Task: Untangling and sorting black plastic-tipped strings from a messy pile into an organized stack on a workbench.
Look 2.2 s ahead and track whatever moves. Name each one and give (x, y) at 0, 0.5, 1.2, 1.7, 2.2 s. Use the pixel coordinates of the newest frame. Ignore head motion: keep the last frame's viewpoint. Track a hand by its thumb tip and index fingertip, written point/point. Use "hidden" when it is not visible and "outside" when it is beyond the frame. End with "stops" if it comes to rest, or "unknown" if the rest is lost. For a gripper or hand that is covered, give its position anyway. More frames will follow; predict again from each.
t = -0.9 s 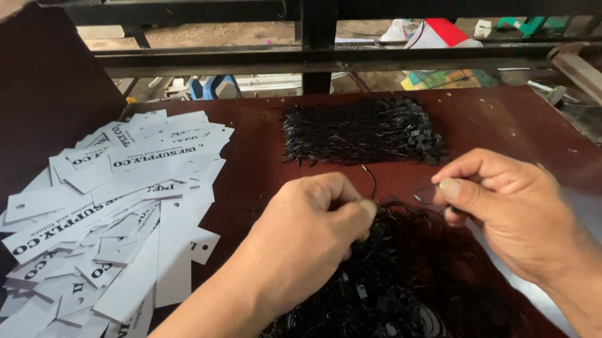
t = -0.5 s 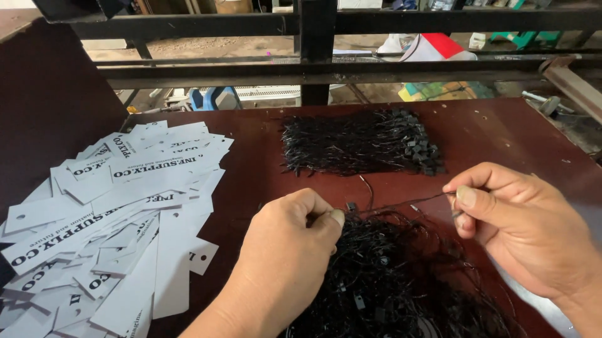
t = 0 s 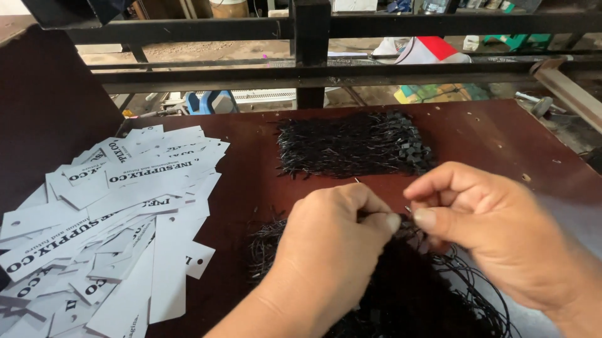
black plastic-tipped string: (407, 225) (365, 192) (389, 200) (348, 191) (384, 177)
left hand: (393, 220)/(390, 233) (306, 162)/(314, 181) (350, 215)/(346, 236) (267, 190)/(263, 214) (352, 213)/(336, 220)
right hand: (415, 219)/(409, 201) (432, 219)/(417, 215) (432, 192)/(427, 201) (433, 191)/(424, 200) (432, 179)/(426, 189)

